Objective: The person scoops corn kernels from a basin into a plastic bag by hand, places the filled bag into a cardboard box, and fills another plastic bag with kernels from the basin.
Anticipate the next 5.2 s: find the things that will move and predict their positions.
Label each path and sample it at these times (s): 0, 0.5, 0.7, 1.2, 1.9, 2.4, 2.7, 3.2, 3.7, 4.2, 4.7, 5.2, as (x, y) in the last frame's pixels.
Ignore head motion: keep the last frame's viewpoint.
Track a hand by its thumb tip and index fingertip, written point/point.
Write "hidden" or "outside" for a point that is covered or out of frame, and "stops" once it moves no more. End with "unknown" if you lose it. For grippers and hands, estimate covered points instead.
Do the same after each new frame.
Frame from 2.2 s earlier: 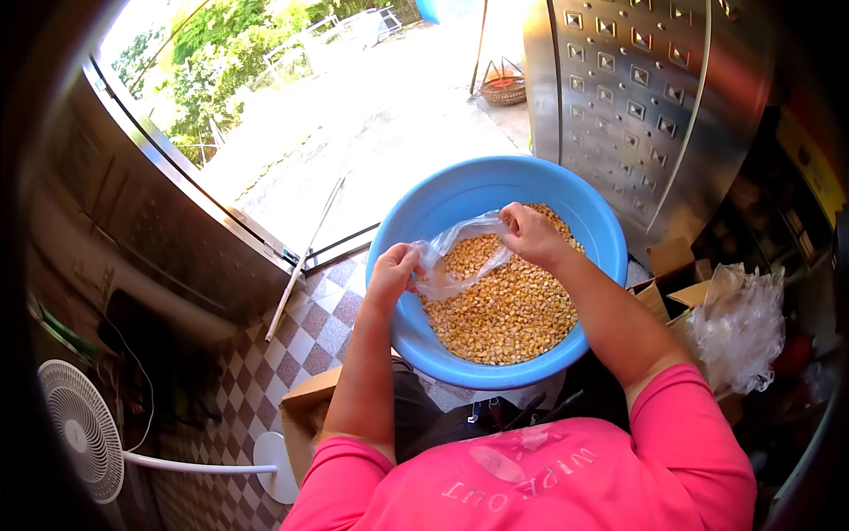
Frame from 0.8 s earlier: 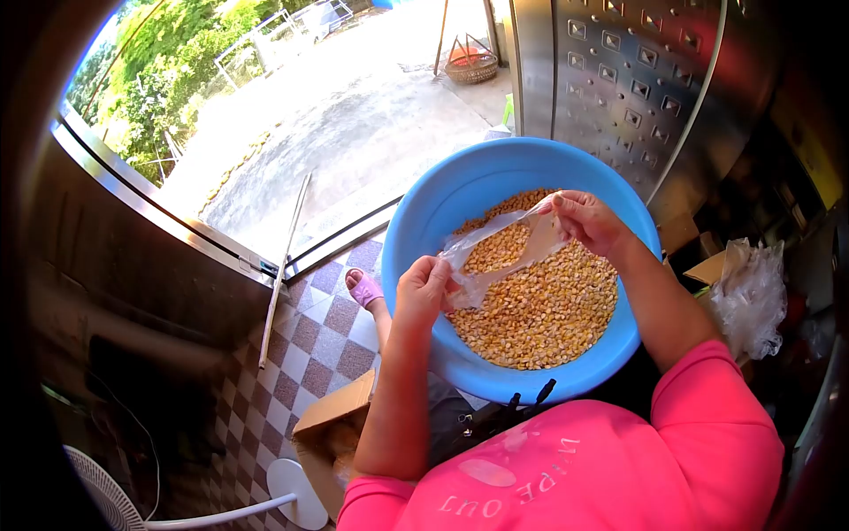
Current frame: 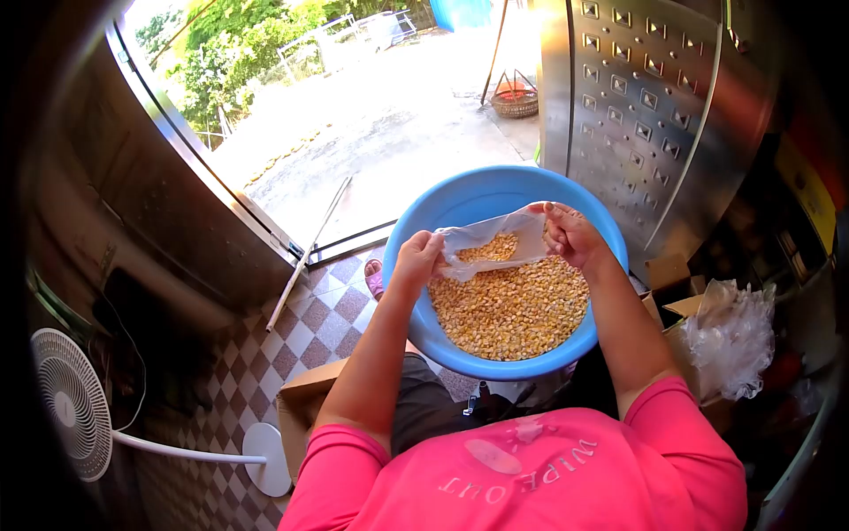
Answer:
clear plastic bag: (490, 244) (496, 258) (513, 257) (506, 256) (508, 244) (507, 244) (511, 253) (509, 254) (505, 241) (512, 252) (510, 252) (506, 240)
handful of corn kernels: hidden hidden hidden (500, 339) (512, 261) (511, 294) (509, 313) (507, 341) (500, 260) (505, 261) (510, 263) (515, 264)
left hand: (443, 234)/(443, 248) (441, 251)/(440, 250) (473, 254)/(474, 246) (508, 336)/(496, 333) (510, 248)/(520, 249) (518, 257)/(518, 253) (511, 317)/(496, 308) (522, 343)/(514, 348) (501, 244)/(506, 244) (535, 321)/(522, 323) (499, 341)/(490, 341) (514, 251)/(524, 255)
right hand: (549, 204)/(531, 213) (556, 235)/(535, 229) (561, 237)/(540, 227) (560, 239)/(539, 232) (557, 241)/(535, 231) (558, 240)/(536, 231) (558, 238)/(535, 231) (557, 241)/(534, 235) stops

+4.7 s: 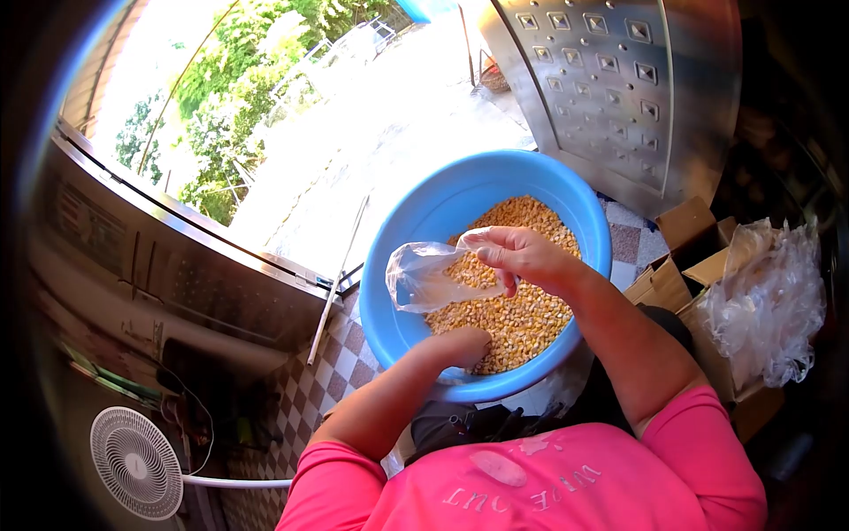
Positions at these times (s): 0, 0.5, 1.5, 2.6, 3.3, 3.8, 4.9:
handful of corn kernels: (460, 276) (462, 278) hidden (447, 276) (456, 289) (464, 299) hidden
left hand: (487, 351)/(481, 351) (457, 264)/(470, 265) (490, 355)/(482, 352) (432, 270)/(444, 266) (504, 351)/(495, 347) (460, 281)/(472, 283) (506, 345)/(492, 340)

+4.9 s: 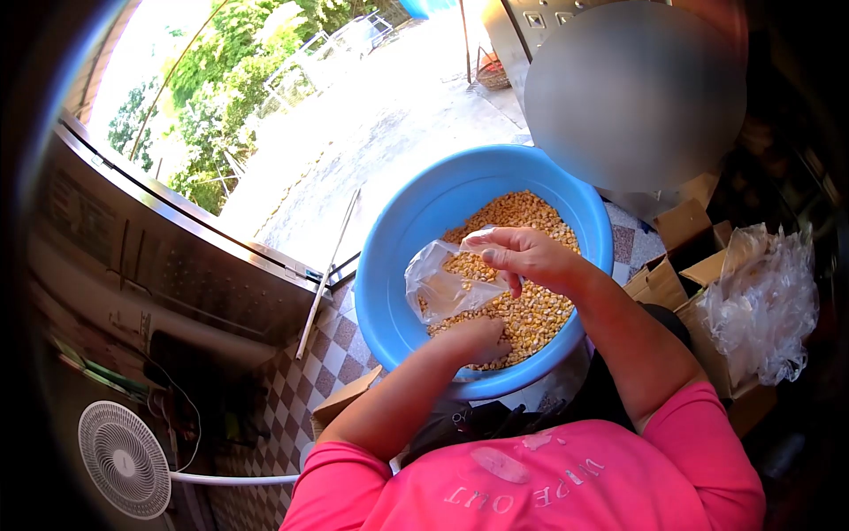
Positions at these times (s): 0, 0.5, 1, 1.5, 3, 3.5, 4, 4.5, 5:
clear plastic bag: (447, 280) (447, 276) (446, 269) (443, 272) (462, 271) (448, 276) (450, 280) (449, 267) (459, 271)
handful of corn kernels: hidden hidden (449, 275) hidden (460, 265) (461, 274) (462, 283) (463, 293) hidden
left hand: (505, 341)/(491, 336) (506, 321)/(505, 333) (436, 262)/(452, 253) (484, 286)/(488, 302) (435, 257)/(450, 249) (494, 328)/(486, 333) (493, 351)/(484, 356) (463, 271)/(477, 277) (451, 259)/(459, 249)

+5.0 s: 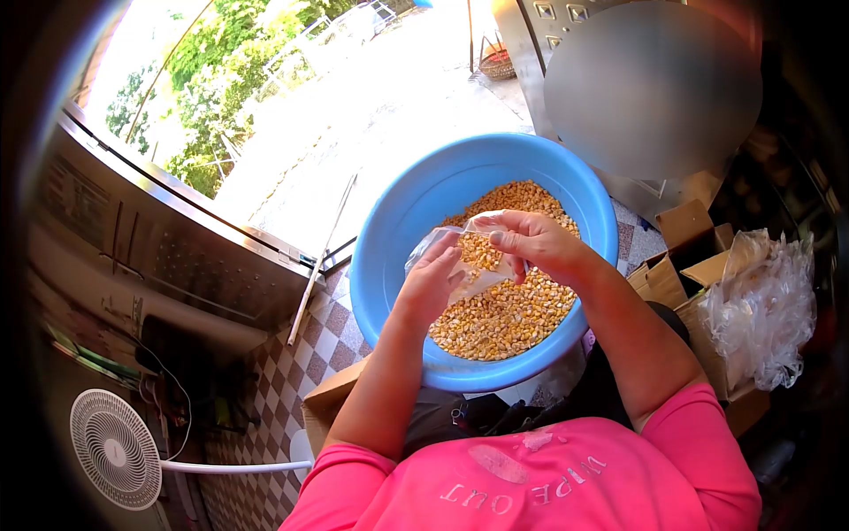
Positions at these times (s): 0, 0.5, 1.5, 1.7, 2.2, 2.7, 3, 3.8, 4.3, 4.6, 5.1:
clear plastic bag: (462, 259) (445, 266) (450, 258) (455, 261) (448, 265) (449, 268) (449, 263) (461, 259) (450, 266) (451, 265) (456, 254)
left hand: (452, 246)/(459, 237) (485, 328)/(477, 330) (450, 247)/(467, 246) (443, 243)/(458, 238) (496, 306)/(492, 317) (484, 339)/(477, 342) (497, 296)/(499, 307) (444, 243)/(452, 230) (487, 337)/(475, 341) (486, 330)/(481, 332) (450, 254)/(468, 252)

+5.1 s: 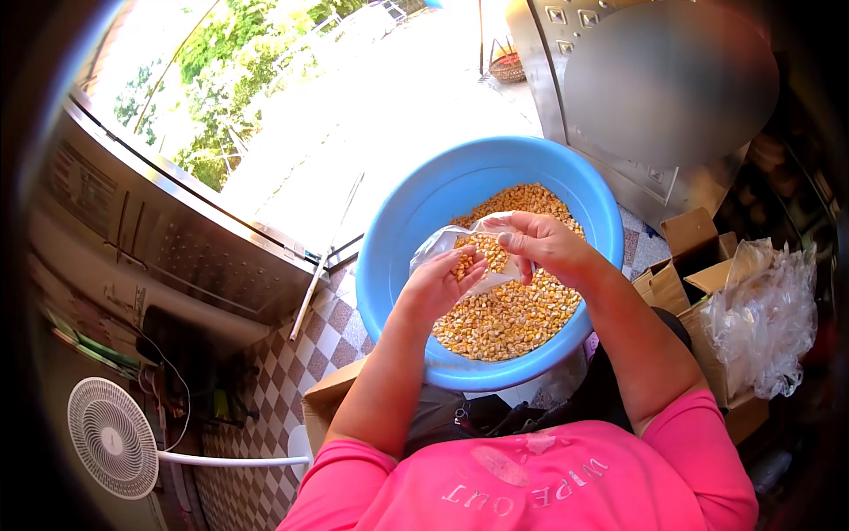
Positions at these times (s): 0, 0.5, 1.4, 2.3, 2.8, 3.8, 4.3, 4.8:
clear plastic bag: (464, 254) (468, 255) (450, 266) (462, 260) stops
left hand: (457, 253)/(475, 253) (453, 245)/(470, 238) (491, 333)/(487, 336) (459, 245)/(460, 233) (487, 325)/(475, 326) (466, 260)/(477, 263) (445, 245)/(458, 237) (479, 264)/(475, 253)

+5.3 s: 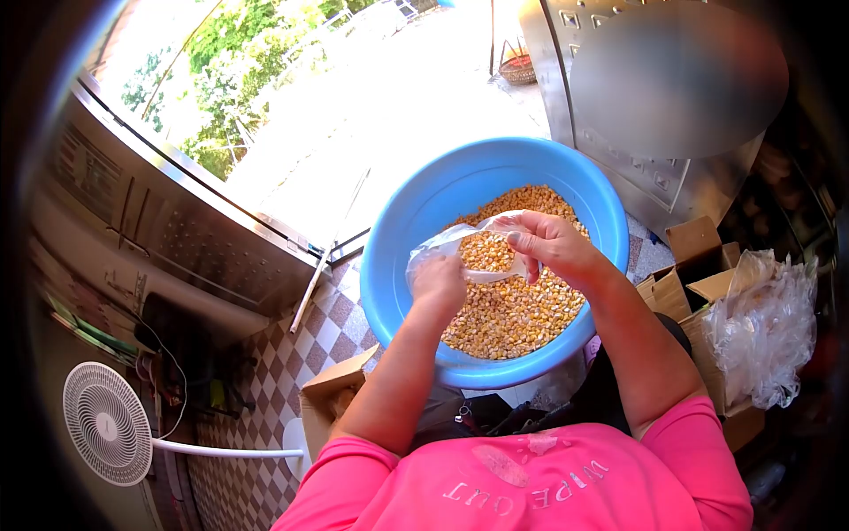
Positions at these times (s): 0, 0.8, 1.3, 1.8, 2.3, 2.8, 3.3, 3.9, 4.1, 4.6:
handful of corn kernels: hidden hidden hidden hidden (480, 287) (467, 270) hidden hidden hidden hidden
left hand: (463, 282)/(457, 275) (519, 301)/(514, 307) (505, 321)/(495, 321) (515, 341)/(504, 341) (489, 264)/(495, 272) (466, 254)/(477, 259) (459, 243)/(472, 237) (514, 305)/(518, 309) (507, 321)/(503, 311) (515, 315)/(512, 322)

